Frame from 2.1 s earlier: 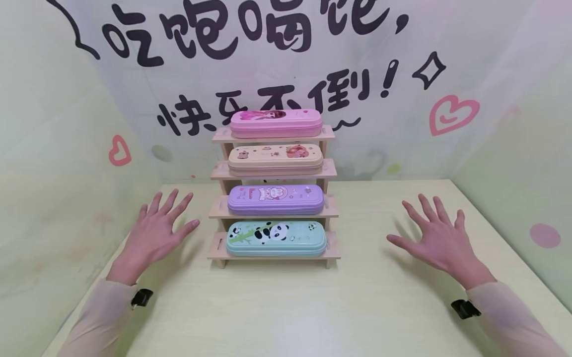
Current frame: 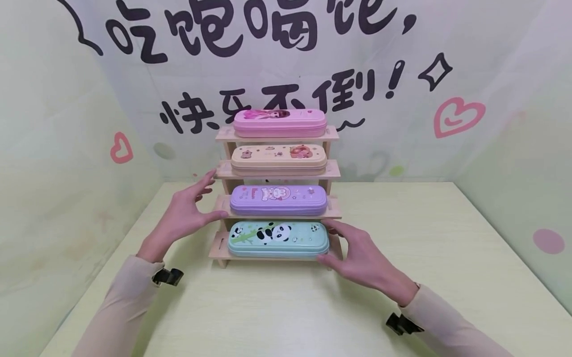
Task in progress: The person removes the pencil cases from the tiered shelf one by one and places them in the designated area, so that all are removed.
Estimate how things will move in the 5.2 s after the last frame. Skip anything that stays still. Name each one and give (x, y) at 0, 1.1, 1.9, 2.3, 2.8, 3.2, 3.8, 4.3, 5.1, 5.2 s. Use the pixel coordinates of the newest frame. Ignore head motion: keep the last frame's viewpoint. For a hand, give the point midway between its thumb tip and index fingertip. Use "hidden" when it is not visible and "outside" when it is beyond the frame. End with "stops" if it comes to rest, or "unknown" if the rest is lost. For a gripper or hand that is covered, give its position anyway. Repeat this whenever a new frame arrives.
mint green panda pencil case: (279, 238) (280, 238) (284, 241) (285, 242) (286, 242) (289, 244) (311, 243) (343, 245) (385, 241) (389, 240)
right hand: (320, 240) (318, 243) (319, 243) (318, 243) (317, 244) (321, 244) (345, 243) (378, 246) (423, 244) (428, 243)

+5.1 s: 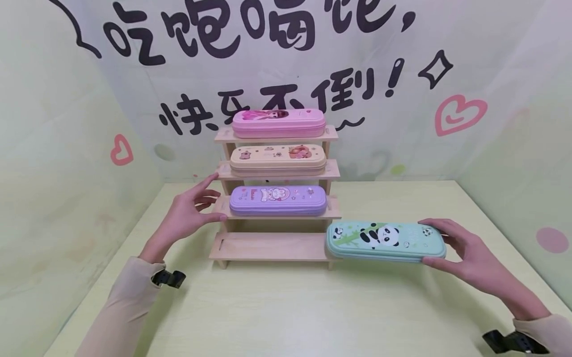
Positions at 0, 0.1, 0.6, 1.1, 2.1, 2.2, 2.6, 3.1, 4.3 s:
mint green panda pencil case: (385, 241) (390, 240) (405, 229) (403, 217) (396, 205) (396, 205) (396, 203) stops
right hand: (425, 244) (430, 243) (444, 232) (437, 217) (425, 203) (425, 203) (424, 201) (423, 199) (437, 200)

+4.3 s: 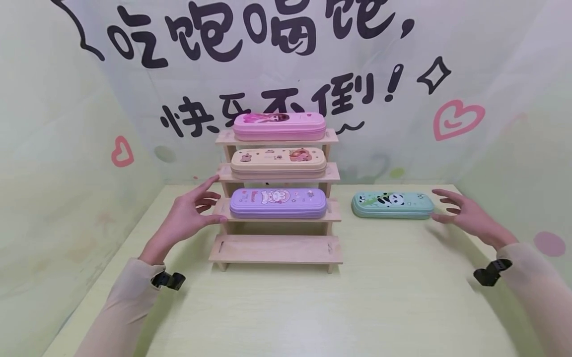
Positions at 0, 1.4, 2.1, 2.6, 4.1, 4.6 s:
right hand: (436, 203) (349, 212) (322, 204) (318, 204) (310, 205) (311, 206)

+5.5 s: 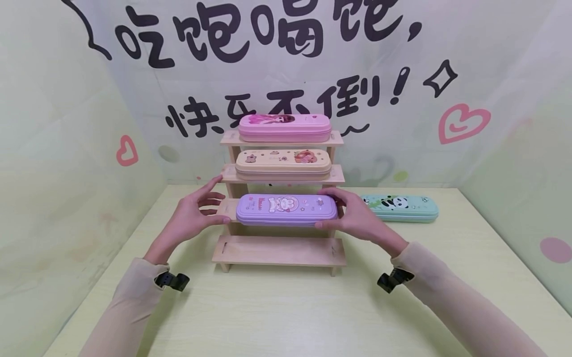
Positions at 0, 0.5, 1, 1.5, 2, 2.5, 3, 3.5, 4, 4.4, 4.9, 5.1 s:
purple cartoon pencil case: (287, 209) (290, 211) (296, 211) (305, 209) (322, 213) (346, 217) (376, 224) (410, 221) (422, 228) (419, 232) (413, 231) (413, 231)
right hand: (317, 209) (320, 209) (329, 209) (339, 209) (356, 214) (382, 217) (413, 225) (450, 227) (459, 232) (453, 233) (447, 231) (446, 231)

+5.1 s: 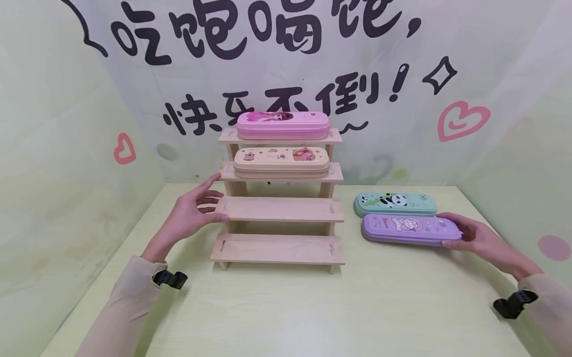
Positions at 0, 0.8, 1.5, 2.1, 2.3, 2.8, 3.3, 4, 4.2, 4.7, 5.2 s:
right hand: (445, 229) (440, 229) (440, 228) (443, 228) (446, 227) (440, 215) (405, 198) (361, 181) (350, 176) (330, 161) (321, 159)

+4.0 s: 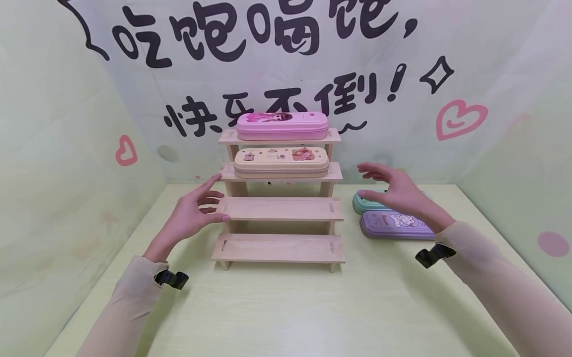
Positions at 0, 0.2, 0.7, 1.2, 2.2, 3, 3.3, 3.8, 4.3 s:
beige cartoon pencil case: (282, 162) (282, 162) (282, 162) (281, 161) (281, 162) (284, 163) (284, 163) (287, 165) (292, 167)
right hand: (359, 180) (349, 175) (329, 161) (320, 158) (309, 159) (316, 163) (316, 164) (319, 166) (324, 167)

